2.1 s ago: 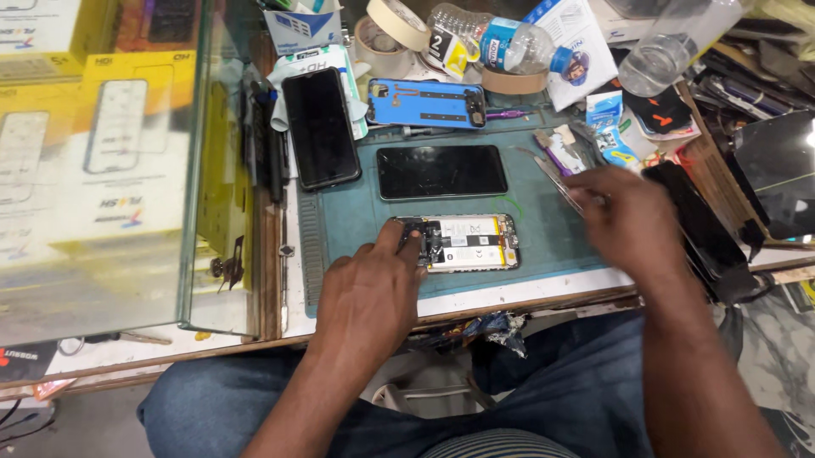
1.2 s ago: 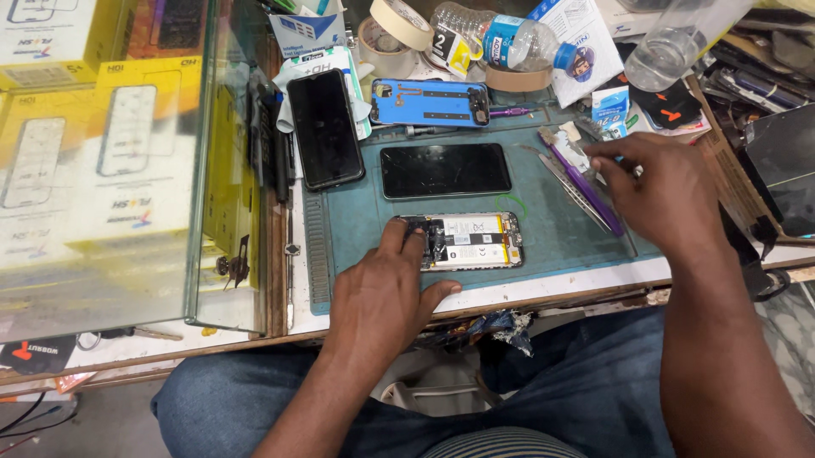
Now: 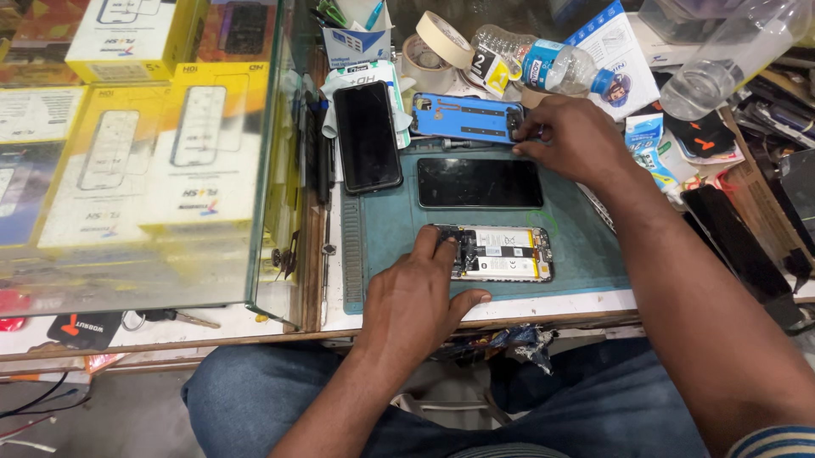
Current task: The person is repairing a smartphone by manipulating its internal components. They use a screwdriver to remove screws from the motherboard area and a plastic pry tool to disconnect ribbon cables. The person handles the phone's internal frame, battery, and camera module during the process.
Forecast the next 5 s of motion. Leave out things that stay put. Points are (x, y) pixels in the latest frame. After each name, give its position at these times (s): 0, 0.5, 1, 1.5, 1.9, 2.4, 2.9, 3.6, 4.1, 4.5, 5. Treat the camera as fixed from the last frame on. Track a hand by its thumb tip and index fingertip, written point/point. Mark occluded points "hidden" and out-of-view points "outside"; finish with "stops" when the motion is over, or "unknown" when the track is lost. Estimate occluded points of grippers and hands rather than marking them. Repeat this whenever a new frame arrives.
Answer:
blue phone back cover: (469, 118) (468, 123) (490, 179) (487, 191) (487, 190) (490, 196) stops
small black speaker module: (514, 123) (521, 146) (528, 170) (536, 194) (538, 194) (545, 197) (553, 199) (590, 164) (564, 188) (545, 218) (526, 237)
left hand: (484, 301)/(444, 251) (483, 299)/(446, 249) (480, 296)/(448, 247) (479, 297)/(447, 249) (480, 298)/(446, 250) (480, 298)/(445, 250) (480, 298)/(447, 252) (481, 296)/(448, 250) (453, 260)/(448, 247) (451, 259)/(448, 244) (454, 250)/(449, 238)
right hand: (517, 156)/(521, 135) (498, 159)/(489, 111) (530, 224)/(516, 158) (539, 207)/(527, 172) (540, 219)/(523, 183) (541, 229)/(536, 194) (556, 196)/(554, 188) (599, 177)/(592, 142) (579, 193)/(593, 174) (565, 238)/(574, 241) (543, 253)/(555, 260)

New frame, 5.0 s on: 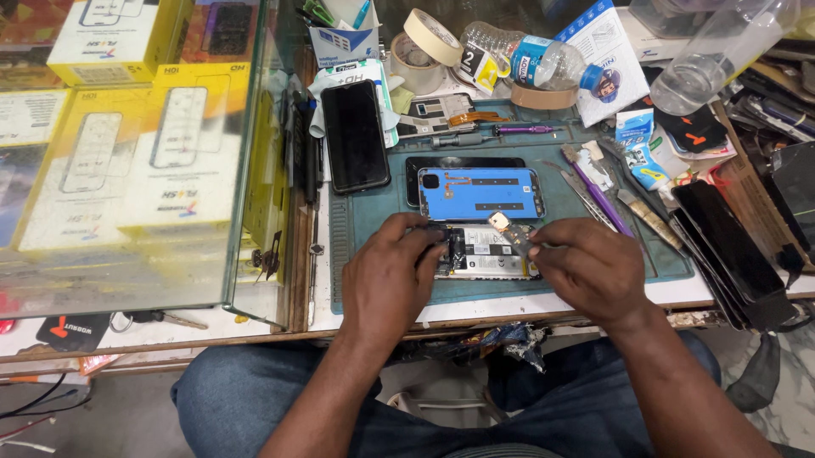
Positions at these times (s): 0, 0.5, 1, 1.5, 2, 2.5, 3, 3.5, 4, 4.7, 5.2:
small black speaker module: (513, 234) (490, 258) (486, 279) (521, 245) (543, 192) (508, 191) stops
grey precision screwdriver: (460, 140) (460, 140) (460, 140) (460, 140) (460, 140) (460, 140) (460, 140) (457, 141) (487, 112) (452, 155) (450, 167)
left hand: (441, 249)/(436, 237) (459, 252)/(468, 243) (459, 284)/(457, 268) (445, 262)/(443, 252) (435, 256)/(430, 252) (433, 244)/(428, 243) (419, 231)/(415, 232) (410, 223)/(416, 228) stops
right hand: (529, 250)/(541, 257) (508, 276)/(514, 274) (508, 294)/(511, 289) (547, 266)/(554, 264) (566, 196)/(573, 181) (524, 173)/(524, 163) (519, 139)/(513, 125) (472, 154)/(469, 133) (483, 135)/(492, 73) (454, 200)/(452, 130) (451, 211)/(449, 147)

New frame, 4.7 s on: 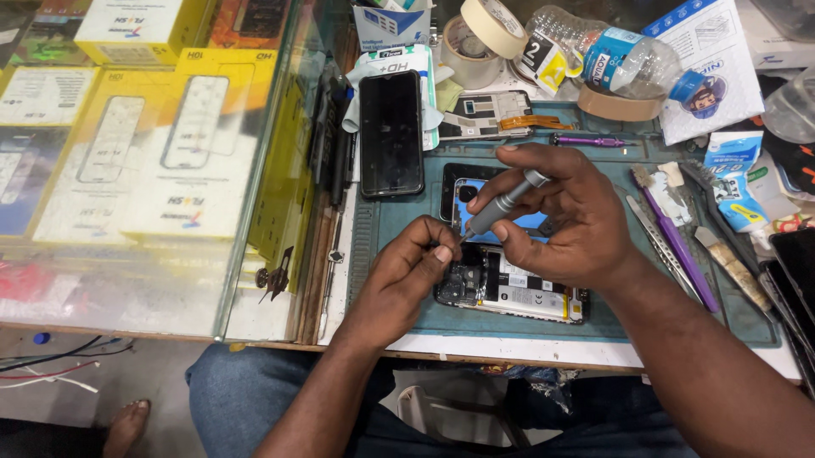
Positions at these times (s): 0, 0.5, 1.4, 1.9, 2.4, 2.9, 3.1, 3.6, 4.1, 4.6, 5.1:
grey precision screwdriver: (504, 204) (498, 222) (498, 199) (478, 229) (465, 240) (486, 275) (489, 285) (486, 295) (477, 308) (466, 318) (455, 318)
left hand: (449, 249)/(454, 256) (449, 246)/(453, 255) (450, 270)/(447, 263) (430, 307)/(439, 296) (414, 317)/(437, 295) (428, 306)/(436, 300) (431, 303)/(437, 299) (431, 305)/(436, 300) (429, 306)/(438, 301) (438, 308)/(441, 297) (433, 310)/(439, 303)
right hand: (498, 233)/(507, 155) (492, 245)/(500, 177) (511, 206)/(516, 130) (505, 241)/(474, 184) (499, 246)/(467, 196) (522, 274)/(532, 204) (520, 275)/(542, 216) (512, 283)/(520, 230) (506, 291)/(512, 243) (493, 306)/(501, 262) (499, 305)/(489, 250)

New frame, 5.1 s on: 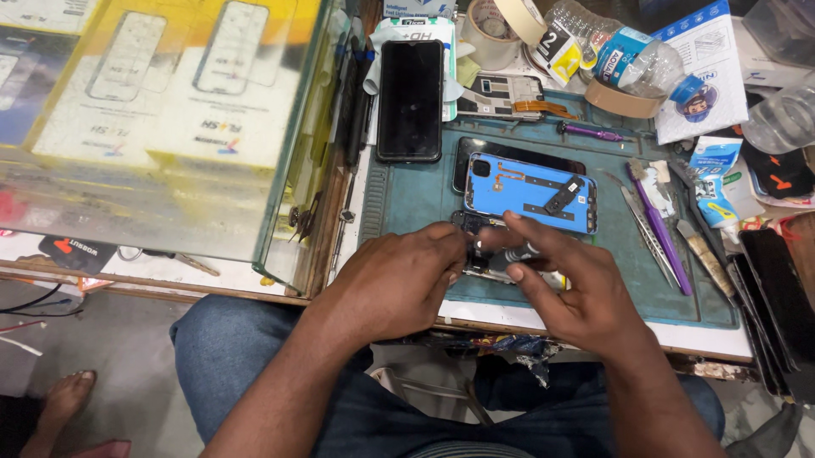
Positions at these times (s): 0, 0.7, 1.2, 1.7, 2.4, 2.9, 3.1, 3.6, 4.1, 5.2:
grey precision screwdriver: (512, 256) (528, 252) (525, 263) (523, 253) (563, 243) (577, 256) (574, 259) (568, 260) (559, 268) (528, 205)
left hand: (443, 275)/(449, 269) (447, 270)/(450, 266) (452, 270)/(452, 260) (455, 267)/(457, 255) (472, 255)/(471, 254) (477, 245)/(475, 235) (483, 251)/(486, 239) (482, 256)/(486, 233) (478, 254)/(485, 232) (474, 261)/(469, 253)
right hand: (511, 273)/(510, 217) (510, 266)/(521, 216) (517, 272)/(531, 224) (507, 271)/(520, 219) (552, 253)/(611, 200) (559, 266)/(627, 220) (556, 269)/(619, 232) (552, 270)/(610, 236) (539, 277)/(608, 235) (514, 218)/(538, 159)

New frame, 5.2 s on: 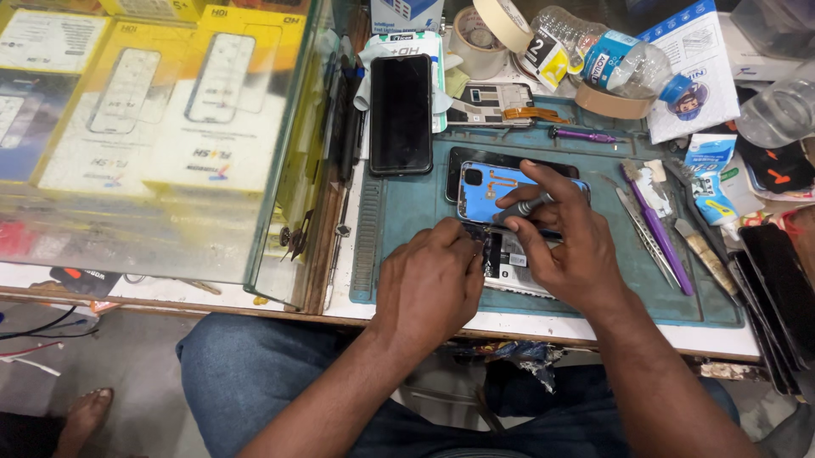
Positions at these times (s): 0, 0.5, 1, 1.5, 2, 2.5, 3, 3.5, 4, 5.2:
blue phone back cover: (522, 197) (522, 197) (522, 197) (522, 197) (522, 197) (522, 197) (522, 197) (520, 187) (520, 182) (518, 174)
grey precision screwdriver: (522, 209) (512, 204) (513, 198) (514, 199) (506, 213) (559, 196) (636, 164) (606, 160) (590, 178) (582, 175)
left hand: (473, 265)/(469, 257) (475, 265)/(476, 255) (473, 268)/(472, 258) (475, 266)/(474, 254) (478, 267)/(475, 252) (473, 262)/(474, 251) (523, 295)/(513, 242) (531, 297)/(508, 241) (524, 292)/(506, 242) (519, 289)/(505, 244)
right hand: (511, 222)/(529, 163) (494, 217)/(495, 165) (496, 211)/(495, 158) (495, 218)/(499, 160) (496, 222)/(497, 168) (531, 203)/(564, 149) (630, 154)/(668, 106) (590, 165)/(614, 120) (561, 194)/(552, 176) (558, 182)/(563, 173)

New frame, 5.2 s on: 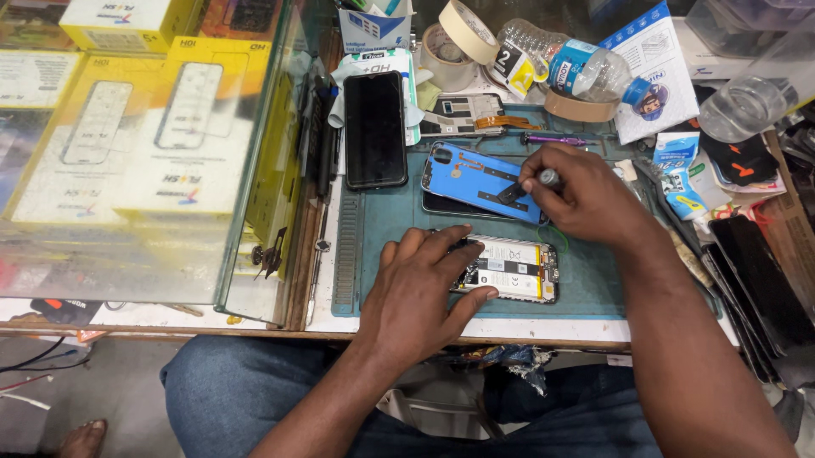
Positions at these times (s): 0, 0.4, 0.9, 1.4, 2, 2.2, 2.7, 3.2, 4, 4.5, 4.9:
grey precision screwdriver: (548, 179) (553, 191) (557, 188) (569, 186) (541, 204) (544, 202) (579, 185) (552, 184) (540, 184) (537, 182) (533, 183)
left hand: (489, 294)/(474, 251) (475, 278)/(467, 244) (472, 277)/(462, 247) (471, 268)/(467, 240) (503, 231)/(503, 223) (497, 225)/(496, 219) (480, 222)/(483, 219) (467, 218)/(472, 220) (468, 223)/(474, 225) (470, 225)/(472, 231) (472, 228)/(472, 232)
right hand: (525, 188)/(529, 179) (536, 203)/(530, 189) (536, 202)/(536, 189) (541, 198)/(544, 191) (505, 218)/(508, 217) (506, 218)/(506, 214) (558, 171)/(531, 190) (543, 192)/(546, 174) (521, 202)/(551, 146) (514, 205)/(547, 142) (509, 208)/(547, 146)

